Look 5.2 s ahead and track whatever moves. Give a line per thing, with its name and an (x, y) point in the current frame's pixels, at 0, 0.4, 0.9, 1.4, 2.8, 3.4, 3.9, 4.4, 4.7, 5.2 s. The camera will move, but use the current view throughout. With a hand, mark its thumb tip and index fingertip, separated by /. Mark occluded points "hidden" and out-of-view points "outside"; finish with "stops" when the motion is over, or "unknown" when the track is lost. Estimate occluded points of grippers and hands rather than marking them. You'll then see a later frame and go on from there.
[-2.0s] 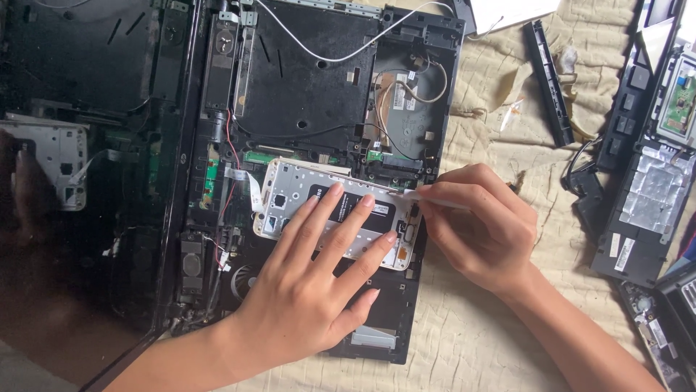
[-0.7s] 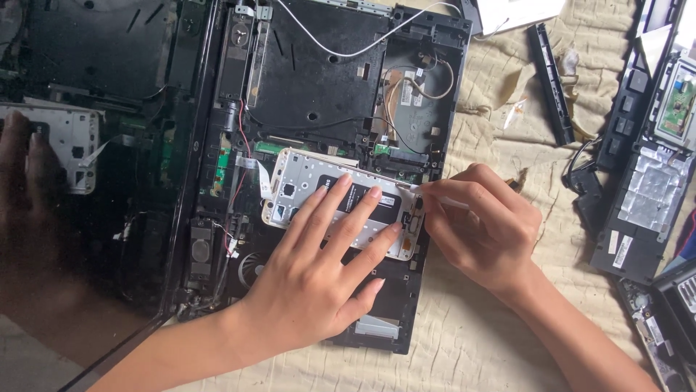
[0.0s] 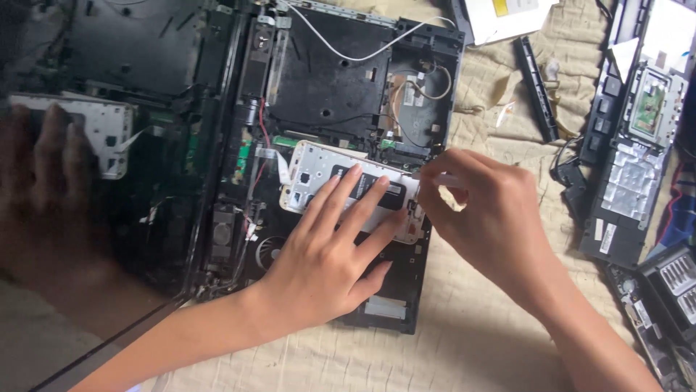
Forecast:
white precision screwdriver: (444, 181) (412, 137) (404, 154) (405, 158) (405, 164) (406, 157) (409, 157) (417, 160) (414, 166) (402, 176)
right hand: (428, 182)/(424, 188) (407, 159)/(411, 129) (400, 152)/(408, 147) (397, 162)/(410, 150) (407, 148)/(419, 160) (401, 168)/(410, 154) (399, 171)/(414, 153) (414, 162)/(414, 157) (412, 174)/(421, 174) (412, 158)/(423, 176)

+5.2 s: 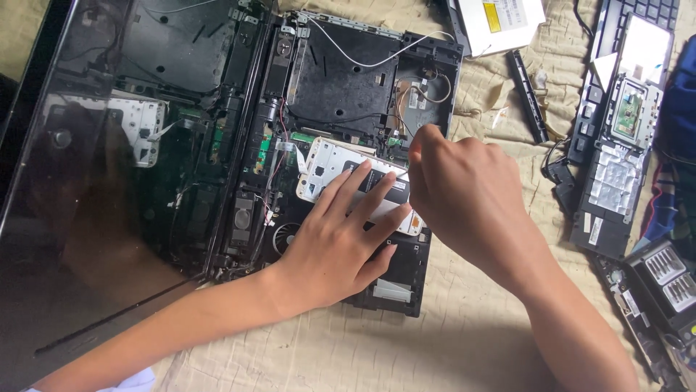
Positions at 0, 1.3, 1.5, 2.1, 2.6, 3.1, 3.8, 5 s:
white precision screwdriver: (409, 169) (420, 157) (413, 124) (326, 32) (323, 39) (329, 32) (324, 38) (321, 37)
left hand: (394, 243)/(411, 202) (394, 245)/(404, 208) (396, 242)/(400, 210) (388, 239)/(399, 204) (387, 231)/(395, 200) (388, 235)/(399, 202) stops
right hand: (418, 152)/(428, 169) (417, 155)/(412, 158) (396, 122)/(390, 120) (313, 33)/(312, 29) (316, 42)/(313, 36) (316, 33)/(313, 30) (311, 38)/(309, 41) (308, 30)/(313, 42)

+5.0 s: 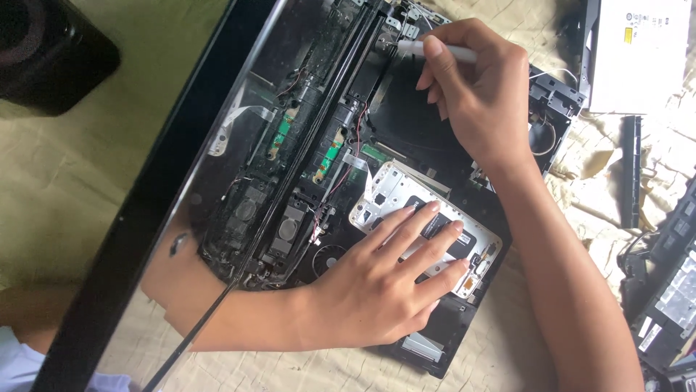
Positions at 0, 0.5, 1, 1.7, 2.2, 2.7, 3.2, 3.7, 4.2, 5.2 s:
white precision screwdriver: (437, 50) (439, 50) (592, 176) (487, 330) (488, 326) (602, 360) outside outside outside (472, 390)
left hand: (436, 295)/(461, 264) (433, 297)/(460, 265) (439, 298)/(462, 296) (456, 328)/(461, 318) (452, 326)/(454, 317) (422, 335)/(402, 328) outside outside/(423, 384) outside/(425, 364) (455, 377)/(445, 365)
right hand: (427, 39)/(423, 51) (434, 37)/(426, 54) (650, 157)/(597, 183) (503, 326)/(484, 317) (507, 340)/(502, 327) outside/(625, 366) outside outside outside outside

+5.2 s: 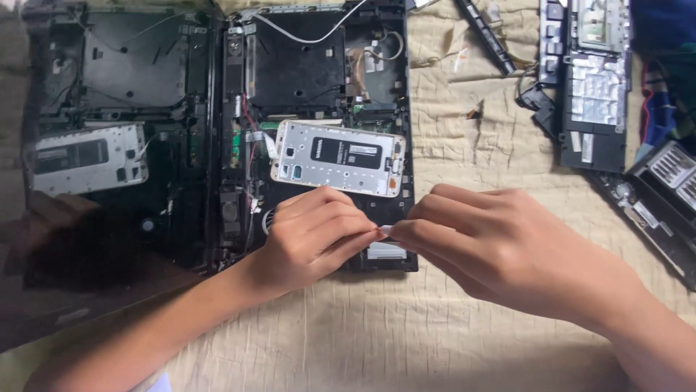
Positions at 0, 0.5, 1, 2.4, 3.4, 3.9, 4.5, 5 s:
white precision screwdriver: (391, 231) (387, 227) (389, 226) (385, 211) stops
left hand: (381, 233)/(371, 229) (380, 232)/(369, 223) (375, 228)/(366, 219) (375, 216)/(366, 208) (368, 211)/(360, 205) (363, 213)/(357, 208) (366, 218)/(353, 213) (364, 209)/(356, 208)
right hand: (404, 247)/(399, 234) (399, 248)/(394, 231) (403, 247)/(396, 230) (399, 218)/(393, 207) (398, 218)/(392, 212) (397, 221)/(392, 212) (397, 217)/(392, 208) (400, 215)/(393, 206)

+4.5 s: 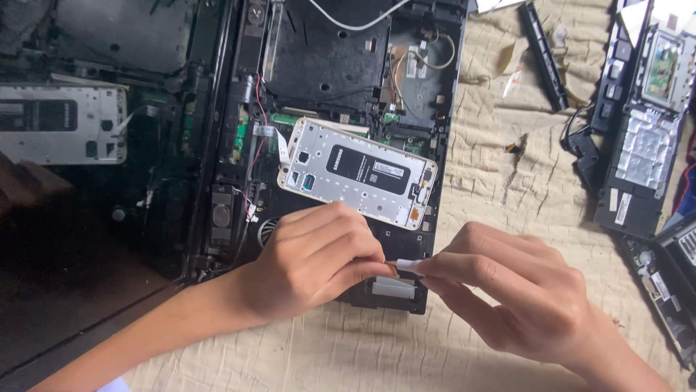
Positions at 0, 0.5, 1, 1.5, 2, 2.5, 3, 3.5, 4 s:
white precision screwdriver: (410, 266) (410, 264) (413, 261) (412, 255) (412, 247) (408, 253) (413, 252) (408, 253) (462, 229)
left hand: (392, 270)/(374, 257) (388, 256)/(377, 250) (392, 255)/(384, 246) (392, 250)/(383, 241) (390, 235)/(379, 234) (390, 245)/(382, 240) (393, 248)/(386, 240) (394, 251)/(385, 243) (400, 276)/(402, 227)
right hand: (426, 273)/(423, 263) (430, 269)/(424, 259) (430, 268)/(428, 258) (430, 264)/(430, 257) (426, 255)/(424, 245) (421, 259)/(421, 253) (429, 257)/(428, 251) (423, 258)/(429, 255) (484, 247)/(474, 236)

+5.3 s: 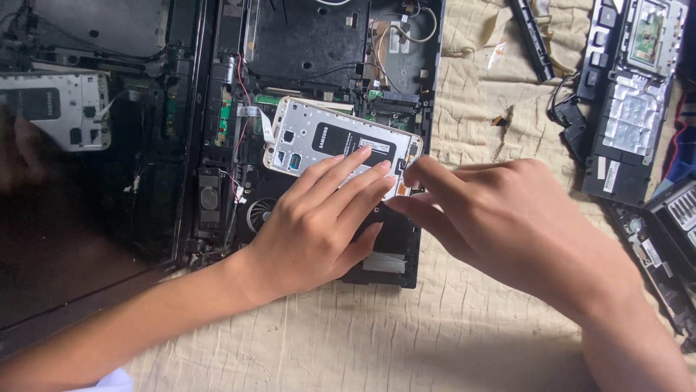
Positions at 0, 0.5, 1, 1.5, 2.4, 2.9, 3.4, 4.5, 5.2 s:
left hand: (382, 220)/(388, 181) (382, 222)/(389, 181) (381, 222)/(386, 183) (381, 222)/(387, 184) (381, 223)/(386, 183) (382, 222)/(386, 182) (380, 220)/(385, 184) (383, 222)/(390, 167) unknown
right hand: (402, 213)/(426, 193) (413, 214)/(414, 178) (412, 214)/(414, 199) (407, 215)/(416, 205) (409, 210)/(413, 200) (412, 211)/(415, 203) (408, 215)/(406, 190) (419, 211)/(414, 196) (412, 203)/(404, 194)

